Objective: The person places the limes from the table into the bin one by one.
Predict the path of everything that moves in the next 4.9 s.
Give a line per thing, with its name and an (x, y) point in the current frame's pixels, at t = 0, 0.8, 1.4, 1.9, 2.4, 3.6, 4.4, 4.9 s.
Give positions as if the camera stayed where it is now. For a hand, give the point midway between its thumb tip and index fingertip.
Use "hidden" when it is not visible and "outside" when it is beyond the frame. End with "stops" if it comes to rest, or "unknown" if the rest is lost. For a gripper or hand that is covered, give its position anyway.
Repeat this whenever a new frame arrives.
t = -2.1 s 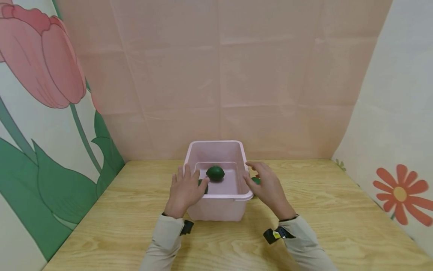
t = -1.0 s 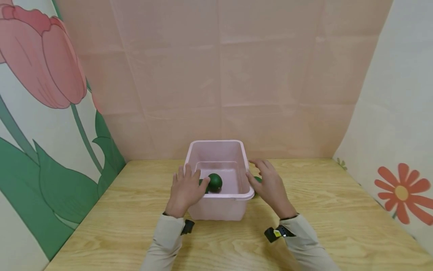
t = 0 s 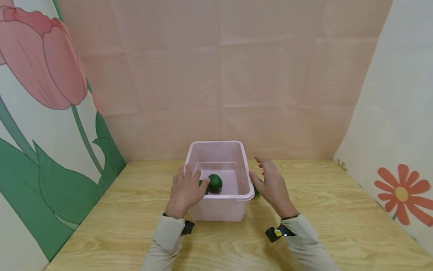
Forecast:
right hand: (261, 165) (263, 166) (262, 167) (262, 169) (263, 170) (261, 172) (261, 175) (259, 177)

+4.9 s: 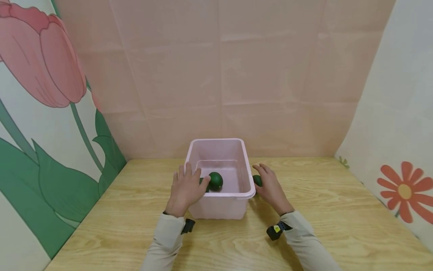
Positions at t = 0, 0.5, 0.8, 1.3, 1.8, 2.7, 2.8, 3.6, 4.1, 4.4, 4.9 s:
right hand: (261, 175) (261, 176) (261, 179) stops

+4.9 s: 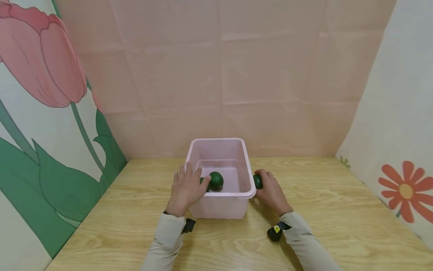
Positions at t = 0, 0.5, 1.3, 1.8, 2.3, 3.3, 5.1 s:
green lime: (257, 181) (258, 181) (258, 179) (258, 178) (258, 177) (260, 173) (261, 172)
right hand: (262, 181) (263, 180) (262, 179) (262, 178) (262, 176) (263, 171) (266, 169)

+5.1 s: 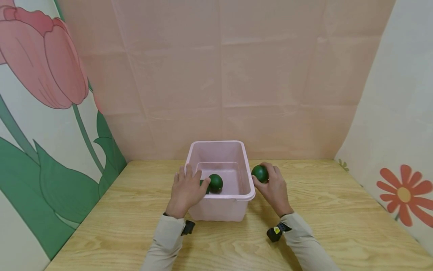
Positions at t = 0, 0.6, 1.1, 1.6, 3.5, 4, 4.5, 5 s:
green lime: (260, 174) (260, 173) (260, 172) (261, 171) (259, 166) (255, 166) (251, 166) (233, 181)
right hand: (265, 171) (265, 170) (266, 169) (266, 168) (263, 164) (261, 164) (256, 166) (253, 170)

